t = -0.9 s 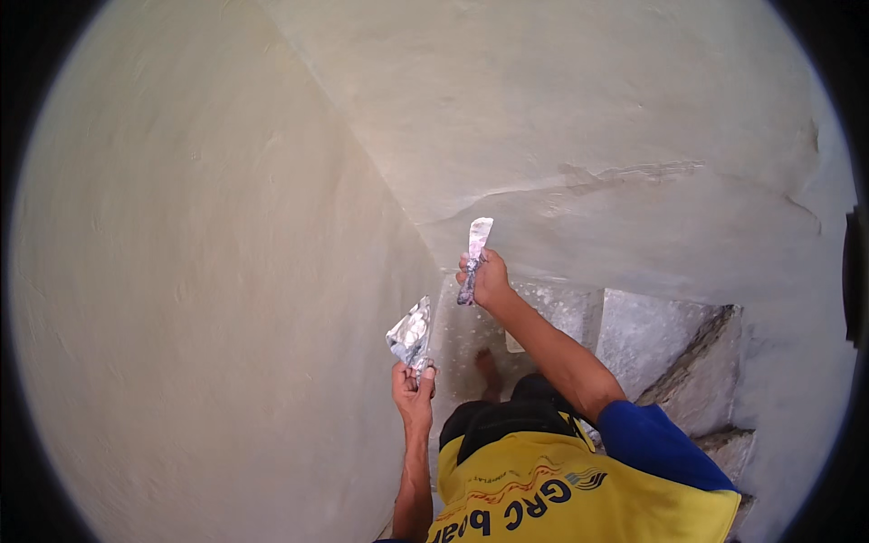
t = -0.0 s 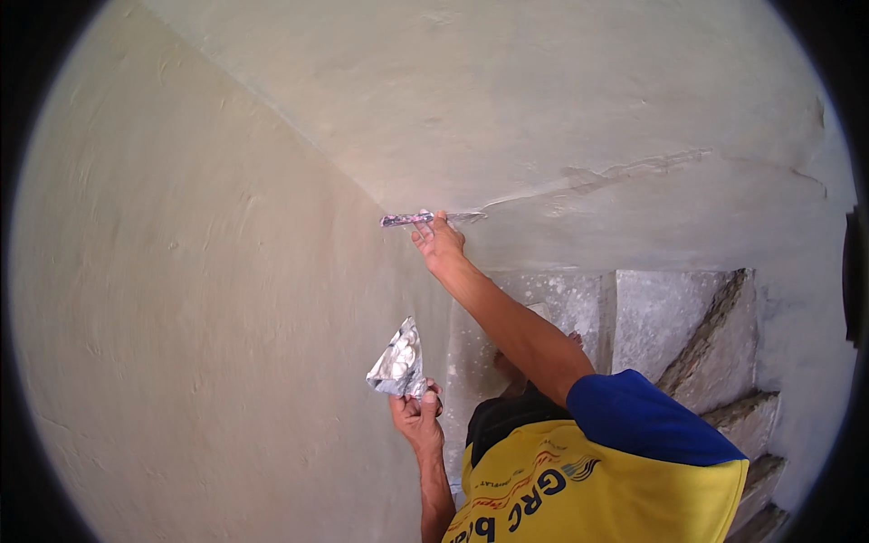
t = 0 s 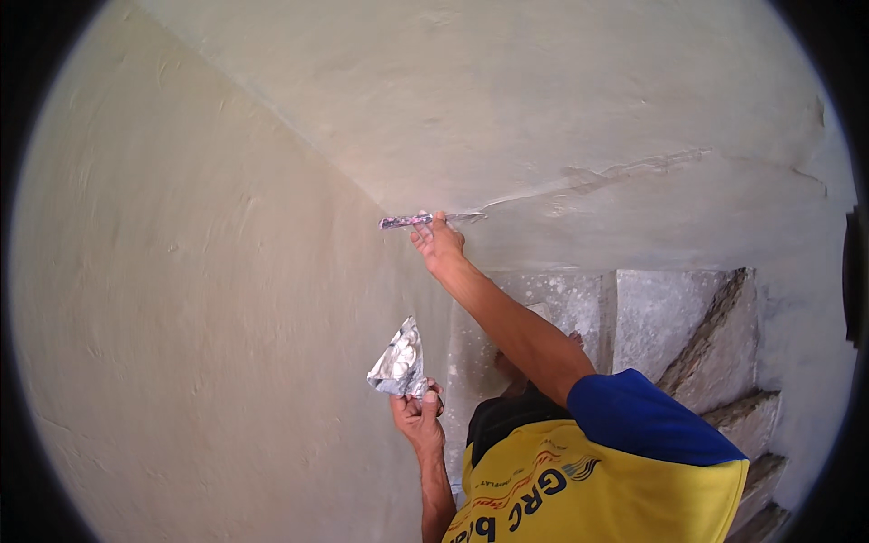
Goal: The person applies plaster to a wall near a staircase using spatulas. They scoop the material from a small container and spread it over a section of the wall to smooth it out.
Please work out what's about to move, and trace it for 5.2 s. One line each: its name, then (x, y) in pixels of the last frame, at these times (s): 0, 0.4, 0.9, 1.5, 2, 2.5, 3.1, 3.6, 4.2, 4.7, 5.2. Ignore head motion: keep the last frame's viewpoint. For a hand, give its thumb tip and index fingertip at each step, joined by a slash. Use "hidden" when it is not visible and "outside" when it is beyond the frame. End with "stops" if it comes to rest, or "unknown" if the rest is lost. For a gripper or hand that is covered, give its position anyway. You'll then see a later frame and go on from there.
narrow putty knife: (429, 219) (440, 264) (426, 238) (432, 249) (429, 252) (440, 254) (442, 253) (444, 258) (442, 254) (492, 245) (512, 229)
right hand: (436, 213)/(432, 215) (444, 251)/(441, 253) (429, 230)/(426, 233) (435, 239)/(430, 241) (433, 243)/(428, 244) (441, 245)/(438, 245) (442, 245)/(439, 244) (442, 252)/(438, 249) (441, 248)/(435, 245) (494, 249)/(496, 239) (514, 231)/(517, 229)

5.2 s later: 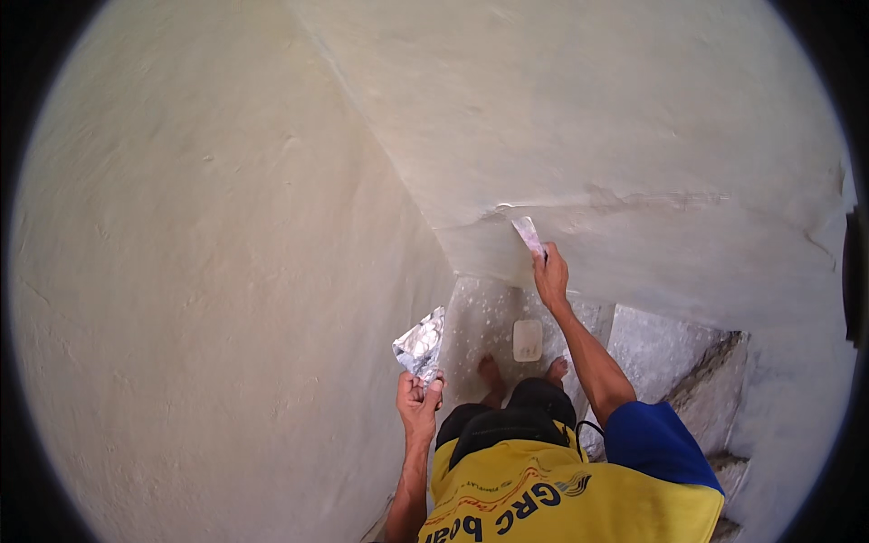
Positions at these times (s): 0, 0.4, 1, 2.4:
narrow putty knife: (535, 247) (511, 235) (522, 249) (512, 242)
right hand: (536, 249)/(539, 248) (513, 242)/(518, 241) (521, 254)/(526, 259) (514, 250)/(522, 251)

